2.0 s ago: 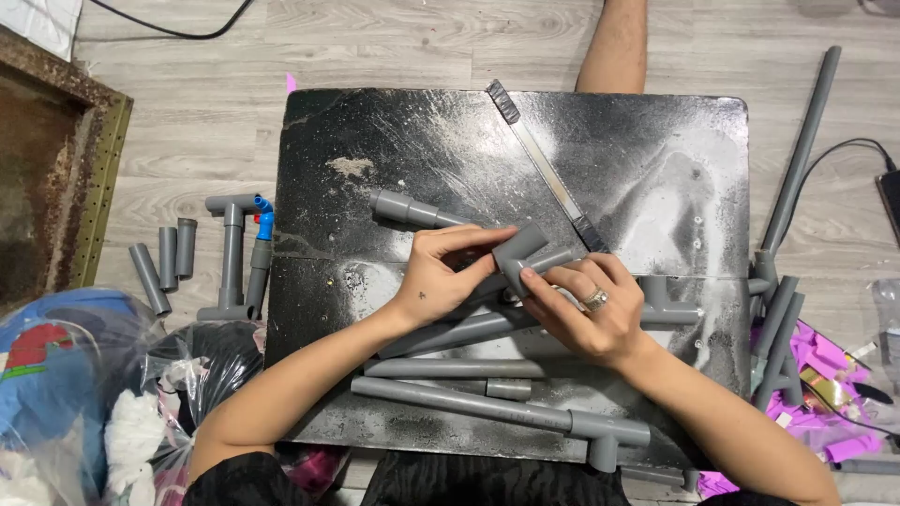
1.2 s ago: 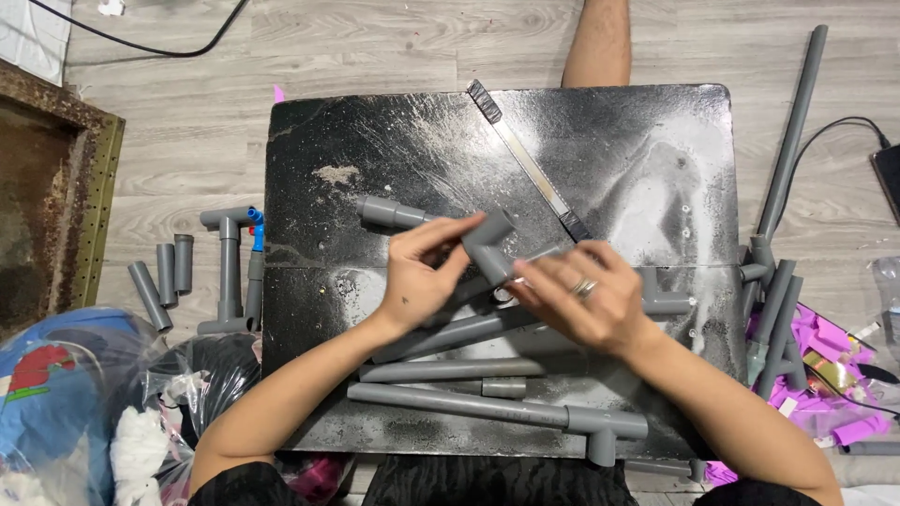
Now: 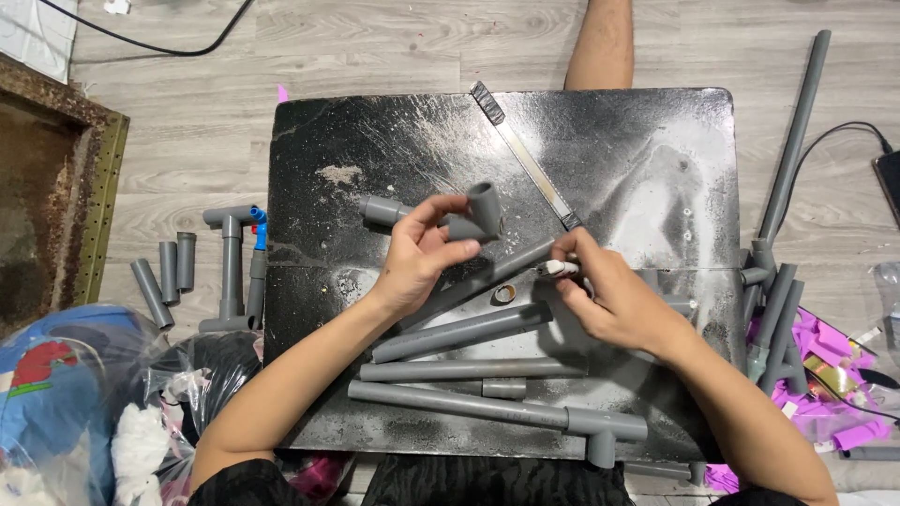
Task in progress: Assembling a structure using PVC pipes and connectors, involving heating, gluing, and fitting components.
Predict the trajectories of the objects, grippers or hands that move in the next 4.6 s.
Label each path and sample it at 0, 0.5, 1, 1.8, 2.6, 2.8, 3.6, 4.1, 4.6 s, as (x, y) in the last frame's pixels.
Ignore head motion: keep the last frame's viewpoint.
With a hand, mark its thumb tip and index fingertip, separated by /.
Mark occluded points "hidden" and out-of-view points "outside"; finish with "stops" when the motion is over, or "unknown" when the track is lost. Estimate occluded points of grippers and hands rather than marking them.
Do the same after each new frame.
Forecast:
gray PVC elbow connector: (478, 218) (491, 261) (500, 277) (505, 278) (505, 279) (504, 279) (504, 280) (496, 266) (499, 253)
white lighter: (561, 268) (556, 283) (544, 295) (541, 295) (548, 287) (547, 287) (547, 291) (588, 258) (547, 266)
left hand: (483, 248)/(471, 198) (502, 271)/(489, 241) (498, 259)/(504, 248) (497, 255)/(500, 256) (499, 261)/(497, 259) (500, 261)/(496, 259) (498, 256)/(501, 257) (493, 255)/(494, 242) (498, 264)/(500, 245)
right hand: (561, 280)/(553, 266) (565, 255)/(554, 308) (540, 270)/(551, 314) (543, 272)/(542, 316) (531, 298)/(540, 280) (533, 298)/(541, 282) (529, 301)/(541, 285) (583, 262)/(590, 245) (563, 258)/(553, 258)

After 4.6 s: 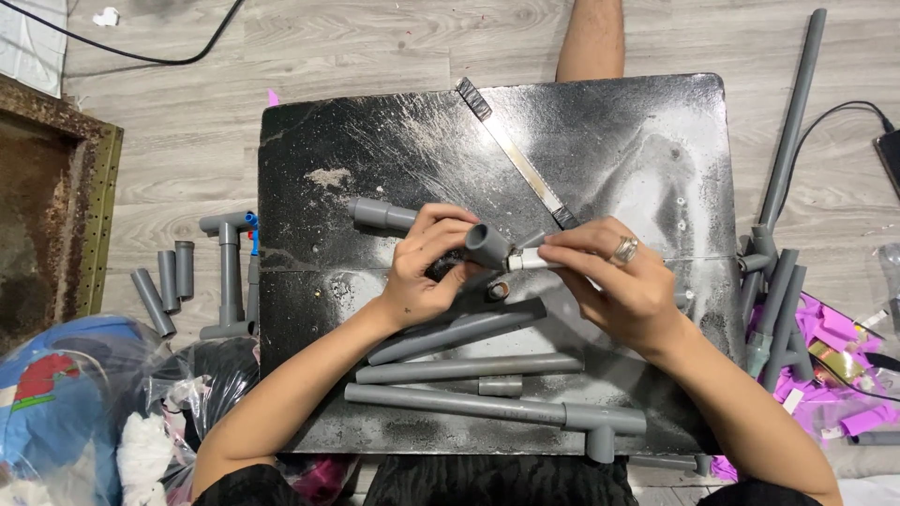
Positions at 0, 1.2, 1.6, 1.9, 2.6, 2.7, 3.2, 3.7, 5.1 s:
gray PVC elbow connector: (487, 247) (485, 232) (497, 241) (495, 250) (491, 257) (491, 261) (493, 292) (474, 231) (484, 283)
white lighter: (534, 259) (574, 241) (543, 267) (527, 267) (527, 272) (528, 271) (526, 294) (583, 233) (537, 294)
left hand: (486, 259)/(487, 240) (460, 242)/(479, 232) (467, 249)/(485, 240) (491, 270)/(496, 250) (495, 277)/(489, 252) (498, 278)/(487, 253) (487, 289)/(485, 273) (487, 264)/(466, 234) (491, 270)/(491, 257)
right hand: (550, 250)/(539, 251) (561, 255)/(568, 237) (556, 277)/(558, 269) (542, 266)/(539, 278) (538, 264)/(529, 268) (535, 274)/(529, 266) (525, 311)/(526, 284) (572, 236)/(580, 212) (537, 270)/(550, 313)

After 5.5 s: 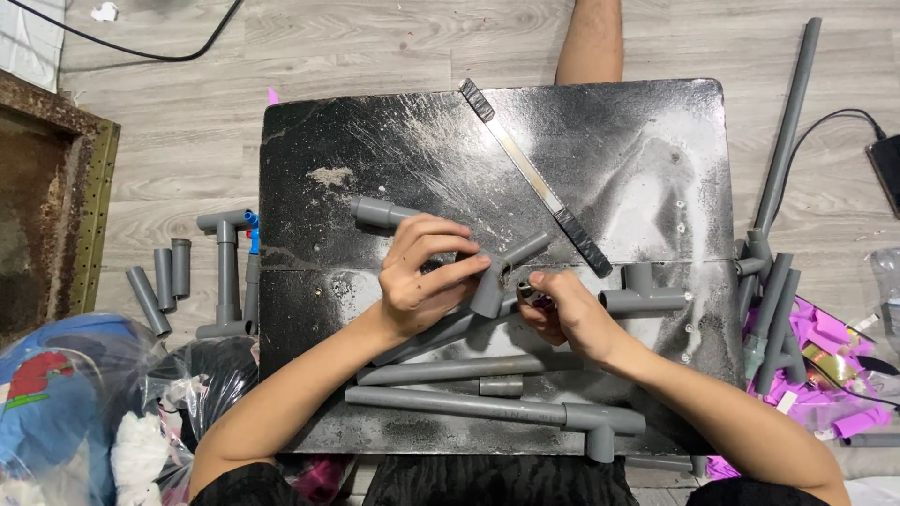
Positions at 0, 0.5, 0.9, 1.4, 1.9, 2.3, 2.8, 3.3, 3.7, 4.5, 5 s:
gray PVC elbow connector: (489, 284) (489, 281) (484, 265) (483, 261) (485, 261) (486, 278) (493, 286) (482, 276) (491, 250) stops
white lighter: (534, 295) (544, 286) (544, 275) (633, 218) (607, 210) (563, 272) (539, 291) (561, 263) (604, 223) (589, 229) (589, 223)
left hand: (484, 264)/(489, 261) (485, 270)/(478, 268) (478, 257)/(470, 257) (481, 264)/(469, 248) (484, 264)/(471, 246) (479, 264)/(483, 253) (483, 263)/(483, 268) (474, 266)/(474, 252) (485, 250)/(477, 234) stops
right hand: (530, 273)/(548, 315) (547, 262)/(556, 303) (550, 265)/(541, 290) (635, 221)/(640, 210) (607, 221)/(612, 203) (579, 245)/(541, 290) (539, 265)/(546, 310) (564, 260)/(554, 288) (611, 247)/(608, 219) (601, 243)/(598, 226) (590, 234)/(593, 218)

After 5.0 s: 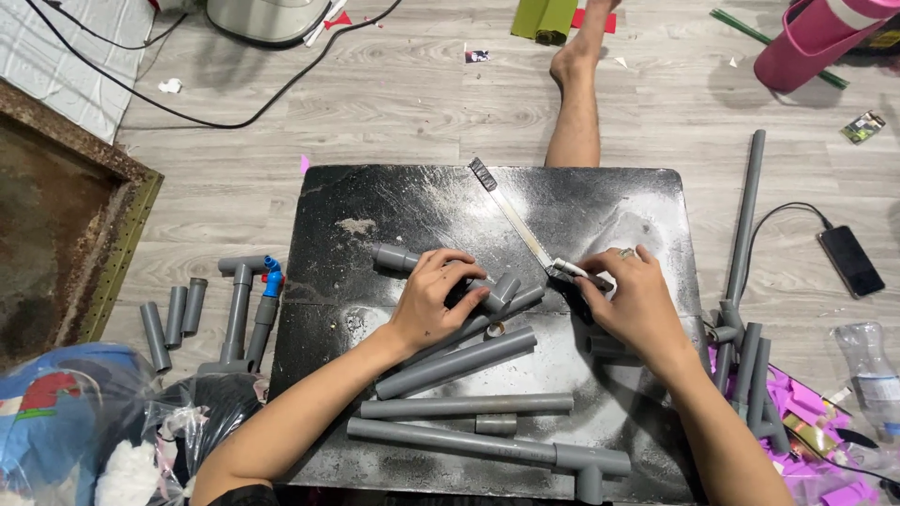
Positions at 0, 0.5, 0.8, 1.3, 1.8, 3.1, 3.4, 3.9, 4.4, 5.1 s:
gray PVC elbow connector: (499, 292) (498, 293) (495, 292) (496, 291) (496, 292) (504, 297) (516, 294) (515, 293) (510, 284) (521, 297)
white lighter: (579, 273) (569, 277) (565, 282) (565, 283) (563, 285) (550, 323) (548, 324) (546, 315) (555, 295) (561, 320)
left hand: (488, 285)/(483, 274) (487, 286)/(484, 278) (486, 286)/(483, 279) (489, 289)/(485, 279) (490, 292)/(487, 287) (502, 313)/(498, 296) (503, 312)/(502, 293) (505, 311)/(497, 295) (502, 303)/(492, 286) (507, 312)/(503, 298)
right hand: (580, 283)/(582, 268) (573, 290)/(575, 276) (570, 291)/(573, 279) (568, 293)/(572, 280) (568, 295)/(571, 282) (552, 300)/(561, 341) (549, 307)/(559, 342) (553, 303)/(554, 343) (545, 306)/(545, 302) (539, 330)/(566, 345)

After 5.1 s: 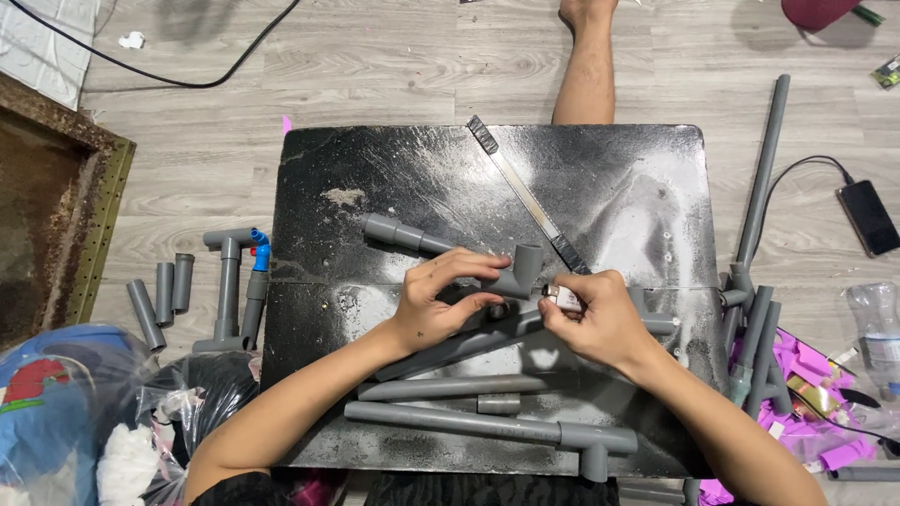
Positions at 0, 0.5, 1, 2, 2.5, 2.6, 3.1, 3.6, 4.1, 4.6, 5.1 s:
gray PVC elbow connector: (520, 274) (521, 274) (522, 274) (519, 269) (516, 264) (506, 274) (499, 303) (502, 309) (501, 313) (483, 281) (481, 262)
white lighter: (562, 297) (558, 299) (556, 302) (556, 301) (559, 296) (560, 298) (557, 315) (550, 322) (548, 322) (566, 283) (578, 249)
left hand: (505, 290)/(500, 275) (504, 290)/(499, 275) (505, 290)/(500, 276) (502, 286)/(497, 269) (503, 284)/(498, 262) (498, 289)/(481, 287) (493, 286)/(500, 279) (495, 287)/(499, 286) (493, 285)/(497, 292) (492, 273)/(479, 259) (483, 266)/(476, 250)
right hand: (539, 307)/(568, 322) (534, 310)/(567, 326) (533, 313)/(566, 329) (533, 314)/(564, 325) (537, 307)/(566, 324) (538, 310)/(569, 325) (533, 324)/(569, 341) (526, 336)/(563, 348) (522, 337)/(556, 352) (554, 300)/(560, 274) (571, 256)/(561, 256)

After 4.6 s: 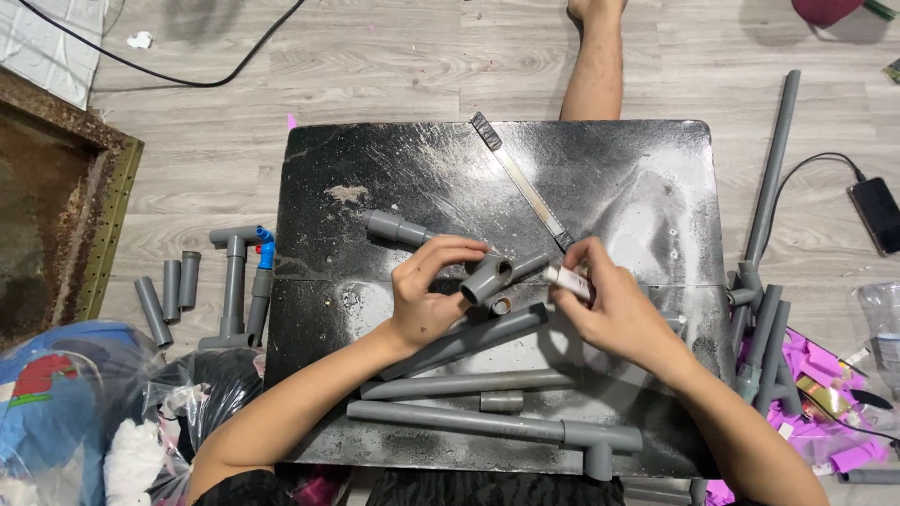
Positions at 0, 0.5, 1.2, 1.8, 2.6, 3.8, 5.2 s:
gray PVC elbow connector: (487, 278) (485, 260) (501, 266) (500, 275) (515, 296) stops
white lighter: (570, 281) (582, 247) (580, 248) (562, 292) (555, 303) (547, 297) (554, 297)
left hand: (496, 270)/(483, 257) (487, 264)/(480, 248) (486, 259)/(490, 229) (488, 265)/(496, 238) (499, 284)/(507, 260) stops
right hand: (557, 298)/(564, 272) (575, 254)/(565, 255) (579, 251)/(564, 268) (565, 274)/(545, 309) (546, 288)/(567, 329) (552, 290)/(559, 325) (538, 310)/(552, 290)

